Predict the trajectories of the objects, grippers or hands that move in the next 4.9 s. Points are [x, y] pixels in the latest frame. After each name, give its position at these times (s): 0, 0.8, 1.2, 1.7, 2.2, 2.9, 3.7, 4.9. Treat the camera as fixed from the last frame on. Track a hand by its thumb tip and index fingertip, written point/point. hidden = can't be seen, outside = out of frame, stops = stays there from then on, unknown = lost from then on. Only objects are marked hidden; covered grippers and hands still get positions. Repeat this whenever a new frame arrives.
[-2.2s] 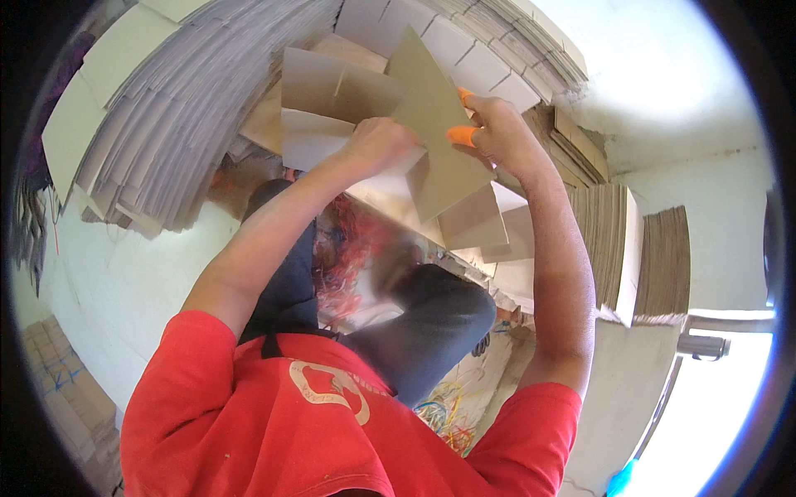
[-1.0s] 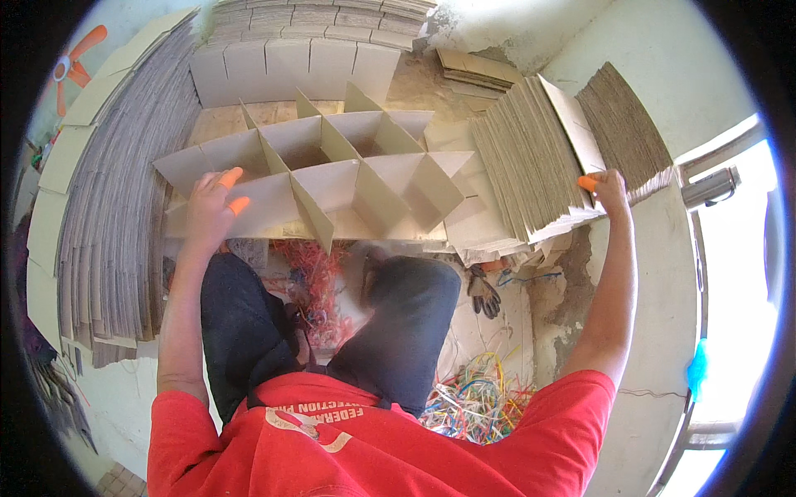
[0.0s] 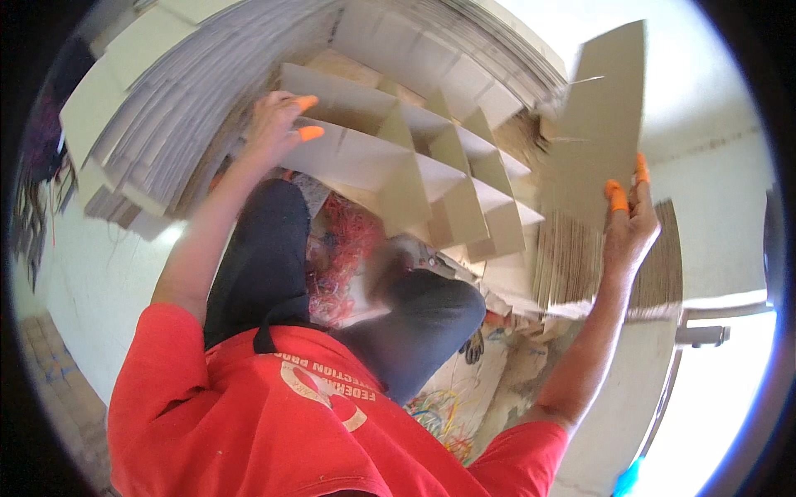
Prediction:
cardboard divider grid: [408, 155] [338, 161] [389, 189] [396, 181] [391, 168] [379, 150] [404, 139] hidden
short slotted cardboard panel: [599, 124] [379, 101] [353, 105] [358, 99] [351, 120] [344, 137] hidden hidden
left hand: [314, 128]/[315, 99] [324, 131]/[326, 124] [326, 127]/[330, 120] [325, 126]/[329, 119] [324, 131]/[327, 123] [320, 140]/[332, 105] [384, 104]/[392, 99] [262, 7]/outside
right hand: [616, 191]/[635, 160] [427, 117]/[431, 82] [375, 127]/[380, 93] [381, 121]/[385, 94] [379, 140]/[384, 111] [419, 129]/[440, 106] [443, 191]/[444, 186] [598, 273]/[603, 277]

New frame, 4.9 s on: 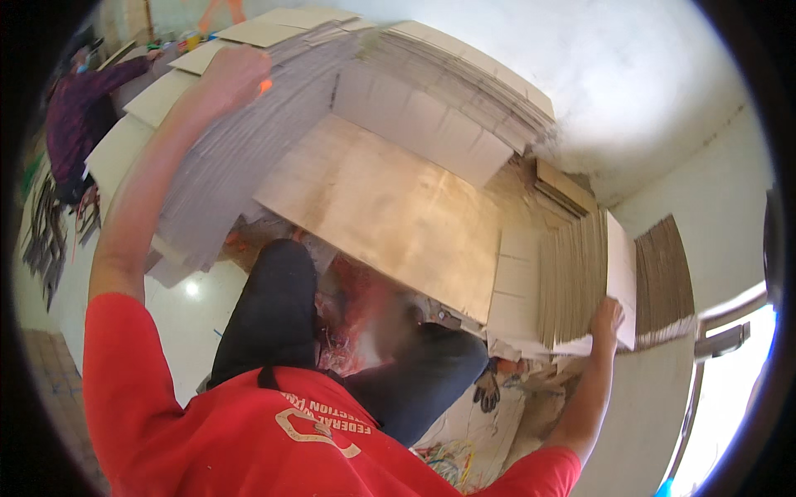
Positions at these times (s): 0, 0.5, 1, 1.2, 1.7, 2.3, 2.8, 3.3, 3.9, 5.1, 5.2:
short slotted cardboard panel: [621, 276] [621, 196] [475, 165] [525, 169] [528, 156] [513, 150] [499, 158] [493, 160] [506, 164] stops
long slotted cardboard strip: [417, 122] [417, 122] [417, 122] [417, 122] [432, 128] [430, 136] [424, 137] [439, 153] [452, 172] [463, 172] [466, 174]
long slotted cardboard strip: hidden hidden hidden hidden hidden [431, 117] [431, 117] [431, 117] [431, 117] [436, 133] [434, 132]
left hand: [259, 85]/[252, 75] [378, 177]/[381, 156] [438, 150]/[431, 146] [444, 139]/[443, 120] [451, 124]/[458, 118] [446, 152]/[447, 152] [455, 164]/[455, 164] [461, 177]/[461, 177] [468, 167]/[470, 152] [455, 130]/[460, 130] [458, 130]/[460, 130]
right hand: [599, 303]/[606, 306] [607, 245]/[617, 230] [494, 212]/[520, 189] [519, 208]/[550, 191] [514, 200]/[546, 186] [508, 199]/[537, 178] [497, 207]/[519, 182] [494, 215]/[511, 188] [499, 208]/[517, 184] [499, 209]/[520, 176] [500, 209]/[522, 177]

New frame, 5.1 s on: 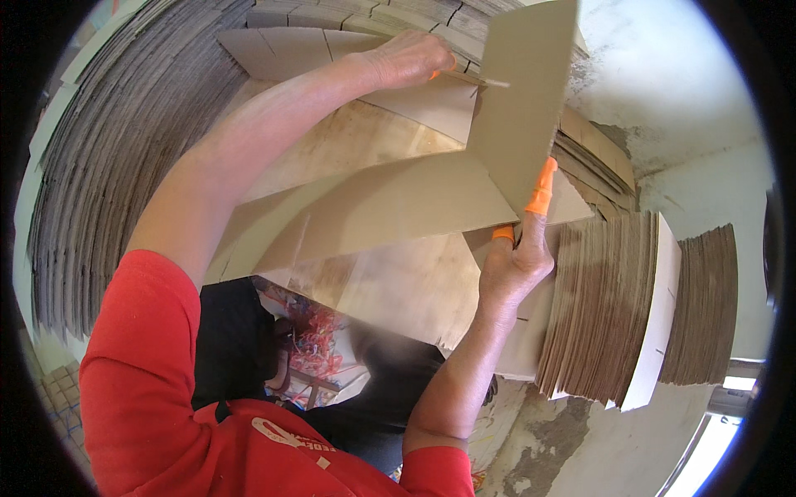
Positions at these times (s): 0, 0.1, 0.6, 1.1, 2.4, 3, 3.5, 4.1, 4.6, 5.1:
short slotted cardboard panel: [520, 124] [517, 127] [525, 159] [509, 201] [467, 303] [460, 297] [456, 375] [452, 371] [454, 365] [466, 271]
long slotted cardboard strip: [386, 205] [386, 214] [368, 290] [343, 323] [333, 300] [323, 265] [322, 274] [317, 269] stops
long slotted cardboard strip: [379, 81] [374, 80] [335, 123] [250, 176] [329, 239] [321, 231] [294, 230] [289, 223] [269, 201] [282, 198]
short slotted cardboard panel: [657, 311] [657, 311] [657, 311] [657, 311] [657, 311] [689, 295] [506, 238] [497, 237] [430, 239] [409, 247]
left hand: [427, 68]/[436, 66] [432, 67]/[435, 67] [426, 100]/[438, 100] [420, 131]/[426, 134] [276, 306]/[289, 266] [287, 245]/[298, 216] [324, 251]/[330, 240] [328, 243]/[334, 235] [334, 238]/[338, 228] [331, 239]/[338, 227]
right hand: [497, 217]/[541, 165] [500, 221]/[545, 170] [522, 281]/[570, 218] [483, 315]/[550, 268] [525, 305]/[569, 269] [674, 350]/[678, 344] [577, 351]/[614, 299] [560, 331]/[592, 276] [467, 300]/[479, 252] [416, 307]/[436, 233]

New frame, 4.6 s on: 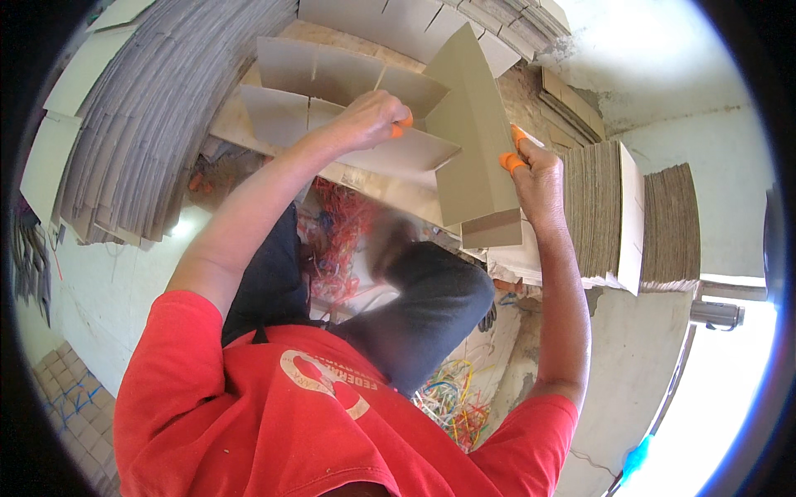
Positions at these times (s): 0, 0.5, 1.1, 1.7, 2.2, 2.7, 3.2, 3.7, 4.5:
short slotted cardboard panel: [493, 230] [498, 154] [503, 170] [502, 172] [490, 229] [489, 216] [487, 216] [489, 224] [483, 216]
long slotted cardboard strip: [379, 152] [385, 151] [404, 154] [400, 153] [368, 147] [360, 146] [356, 147] [361, 147] [351, 150]
long slotted cardboard strip: [379, 82] [391, 80] [422, 99] [417, 98] [373, 84] [347, 74] [341, 69] [346, 72] [342, 64]
short slotted cardboard panel: [473, 130] [457, 139] [451, 148] [452, 147] [443, 213] [439, 204] [438, 205] [443, 215] [439, 196]
short slotted cardboard panel: [631, 217] [631, 217] [631, 209] [632, 200] [501, 95] [432, 82] [414, 77] [410, 84] [380, 104]
left hand: [397, 131]/[401, 124] [397, 131]/[402, 123] [407, 134]/[411, 102] [375, 131]/[378, 102] [350, 121]/[355, 112] [354, 118]/[362, 112] stops
right hand: [507, 162]/[511, 133] [466, 177]/[478, 126] [607, 237]/[633, 236] [630, 251]/[630, 247] [546, 142]/[595, 82] [485, 105]/[512, 52] [478, 101]/[493, 54] [474, 110]/[477, 56] [413, 117]/[415, 79]

